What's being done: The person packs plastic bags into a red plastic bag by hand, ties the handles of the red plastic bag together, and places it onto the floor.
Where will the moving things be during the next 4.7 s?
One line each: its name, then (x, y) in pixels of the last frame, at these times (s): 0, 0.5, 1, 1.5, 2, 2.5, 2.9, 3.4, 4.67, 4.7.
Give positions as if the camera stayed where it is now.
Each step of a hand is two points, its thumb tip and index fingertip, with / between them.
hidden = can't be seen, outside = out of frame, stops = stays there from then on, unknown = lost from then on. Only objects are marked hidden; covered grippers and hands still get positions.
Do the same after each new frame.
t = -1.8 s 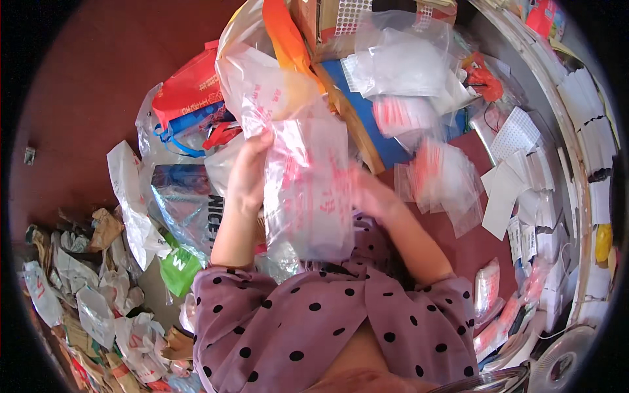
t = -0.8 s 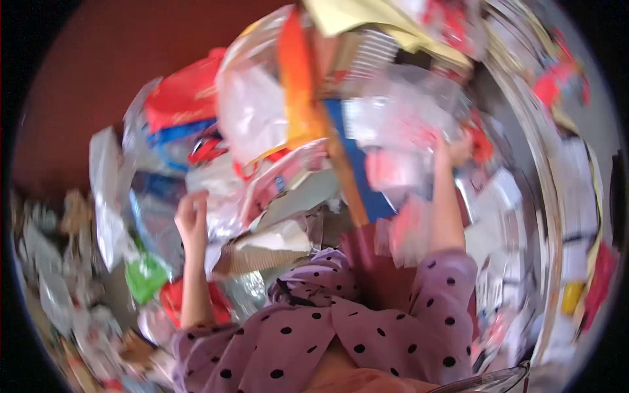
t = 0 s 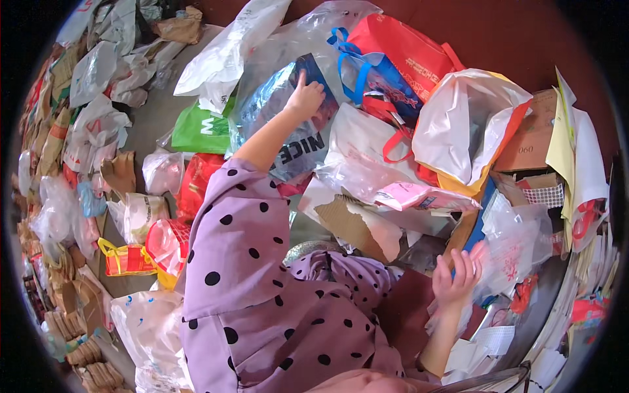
shiny silver NICE tote bag: (290, 118) (276, 108) (241, 102) (223, 132) (208, 155) (134, 190) (159, 97) (215, 79) stops
colorful printed tote bag with red handles: (381, 110) (381, 110) (381, 110) (381, 110) (381, 110) (381, 110) (381, 110) (381, 110) (418, 155) (409, 158)
left hand: (319, 114)/(321, 97) (319, 105)/(316, 96) (225, 66)/(225, 64) (220, 150)/(211, 107) (152, 166)/(150, 163) (123, 216)/(125, 212) (128, 137)/(125, 129) (286, 98)/(278, 83) (364, 178)/(373, 176) (356, 185)/(366, 182)
right hand: (446, 265)/(443, 259) (419, 278)/(418, 272) (412, 288)/(411, 282) (402, 279)/(401, 274) (393, 285)/(393, 281) (381, 273)/(380, 268) (382, 271)/(381, 267) (381, 286)/(382, 280) (410, 265)/(421, 260) (409, 256)/(421, 249)

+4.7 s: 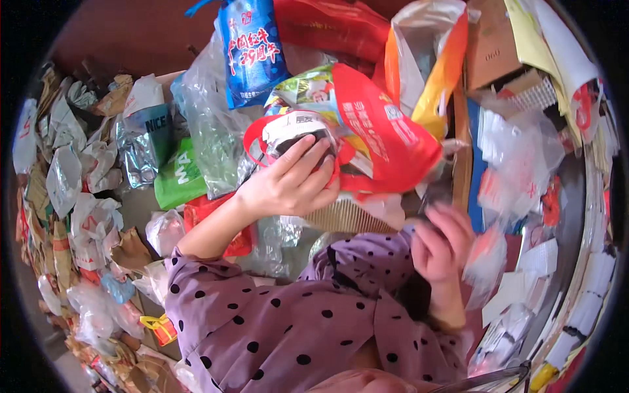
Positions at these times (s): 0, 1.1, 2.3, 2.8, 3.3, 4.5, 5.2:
colorful printed tote bag with red handles: (354, 130) (340, 149) (353, 136) (354, 141) (329, 140) (359, 76) (359, 76)
red plastic bag: hidden hidden hidden hidden hidden (489, 217) (465, 336)
left hand: (319, 179)/(327, 173) (332, 201)/(329, 191) (316, 211)/(340, 214) (357, 198)/(349, 186) (343, 94)/(349, 79) (459, 211)/(483, 185) (460, 340)/(477, 329)
right hand: (407, 228)/(415, 219) (399, 128)/(400, 124) (416, 87)/(409, 75) (409, 90)/(403, 80) (418, 99)/(410, 89) (485, 272)/(528, 232) (442, 348)/(464, 337)

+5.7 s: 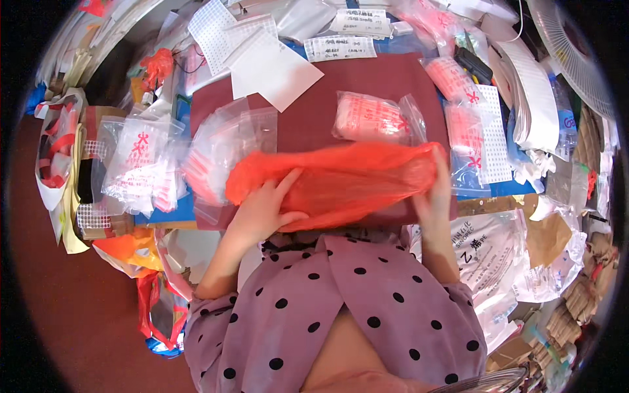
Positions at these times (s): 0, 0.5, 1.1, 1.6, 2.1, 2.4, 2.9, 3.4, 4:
red plastic bag: (334, 184) (332, 171) (337, 185) (351, 160) (352, 149) (350, 150) (341, 160) (343, 160) (332, 162)
pack of small zip bags: (374, 119) (374, 119) (369, 116) (443, 119) (369, 175) (382, 176) (358, 187) (358, 178) (331, 178)
pack of small zip bags: (467, 140) (467, 140) (467, 140) (467, 137) (467, 135) (477, 141) (343, 153) (334, 130) (334, 130)
pack of small zip bags: (451, 81) (451, 81) (451, 81) (451, 81) (451, 81) (451, 81) (451, 81) (470, 80) (361, 130)
left hand: (300, 219)/(297, 167) (296, 224)/(315, 174) (330, 219)/(350, 187) (367, 193)/(383, 157) (338, 209)/(339, 188) (365, 195)/(377, 156) (342, 198)/(343, 174) (338, 196)/(344, 169) (336, 197)/(338, 180)
right hand: (434, 152)/(427, 145) (356, 189)/(341, 153) (384, 137)/(385, 98) (472, 137)/(487, 117) (463, 134)/(485, 117) (482, 145)/(494, 134) (383, 173)/(371, 157) (475, 91)/(484, 79) (388, 128)/(361, 137)

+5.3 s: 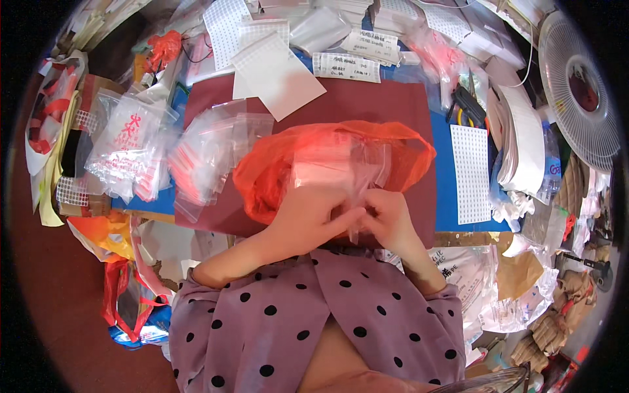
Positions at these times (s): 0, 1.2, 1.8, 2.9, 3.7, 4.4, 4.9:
pack of small zip bags: (329, 182) (330, 175) (334, 192) (333, 197) stops
white handwritten paper label: (346, 68) (344, 70) (386, 43) (406, 205) (408, 224) (366, 206) (358, 202)
left hand: (350, 213)/(343, 208) (365, 208)/(352, 208) (375, 201)/(368, 198) (395, 220)/(389, 219) (389, 231)/(384, 231) (388, 238)/(386, 233) (393, 244)/(393, 238)
right hand: (355, 215)/(361, 210) (366, 73)/(374, 65) (407, 62)/(407, 61) (426, 198)/(411, 193) (446, 210)/(401, 202) (423, 184)/(382, 188) (426, 185)/(386, 184)

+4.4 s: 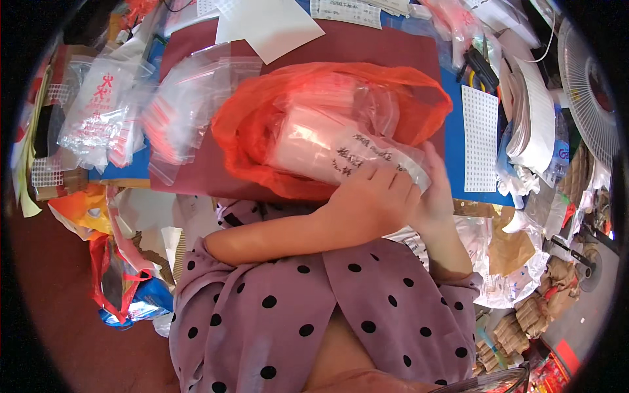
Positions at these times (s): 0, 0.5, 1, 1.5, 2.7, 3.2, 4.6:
pack of small zip bags: (329, 149) (336, 151) (340, 153) (359, 151) (341, 147) (345, 138) (347, 142)
white handwritten paper label: (374, 162) (364, 157) (377, 158) (378, 154) (350, 144) (353, 135) (360, 142)
left hand: (396, 202)/(394, 197) (401, 210)/(402, 203) (374, 215)/(386, 202) (338, 177)/(337, 112) (405, 116)/(398, 119) (403, 91)/(394, 97) (404, 100)/(396, 98)
right hand: (440, 142)/(395, 142) (443, 145)/(398, 138) (444, 151)/(401, 137) (445, 155)/(387, 137) (409, 151)/(409, 138) (409, 143)/(418, 136) (405, 112)/(403, 108)

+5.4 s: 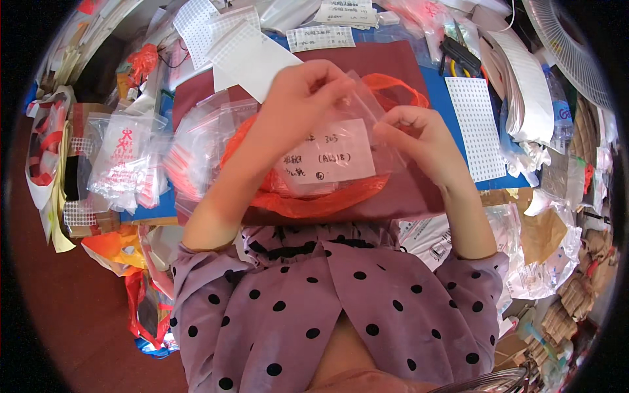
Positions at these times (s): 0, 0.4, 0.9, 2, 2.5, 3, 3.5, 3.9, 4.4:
pack of small zip bags: hidden (300, 176) (300, 176) (300, 176) (300, 176) (300, 176) (300, 176) (300, 176) (313, 164)
pack of small zip bags: (329, 152) (328, 145) (341, 142) (353, 146) (354, 155) (336, 180) (334, 201) (332, 199) (398, 159)
white handwritten paper label: (329, 153) (342, 156) (345, 151) (356, 154) (356, 158) hidden hidden hidden (397, 185)
left hand: (352, 89)/(348, 96) (274, 124)/(276, 113) (286, 133)/(284, 122) (307, 133)/(306, 120) (325, 148)/(329, 134) (315, 235)/(335, 219) (312, 263)/(324, 261) (304, 273)/(313, 265) (306, 162)/(307, 148)
right hand: (378, 128)/(377, 131) (374, 129)/(379, 119) (405, 130)/(417, 115) (402, 136)/(410, 126) (393, 147)/(399, 135) (363, 231)/(366, 208) (364, 226)/(349, 220) (368, 223)/(360, 221) (417, 183)/(425, 176)

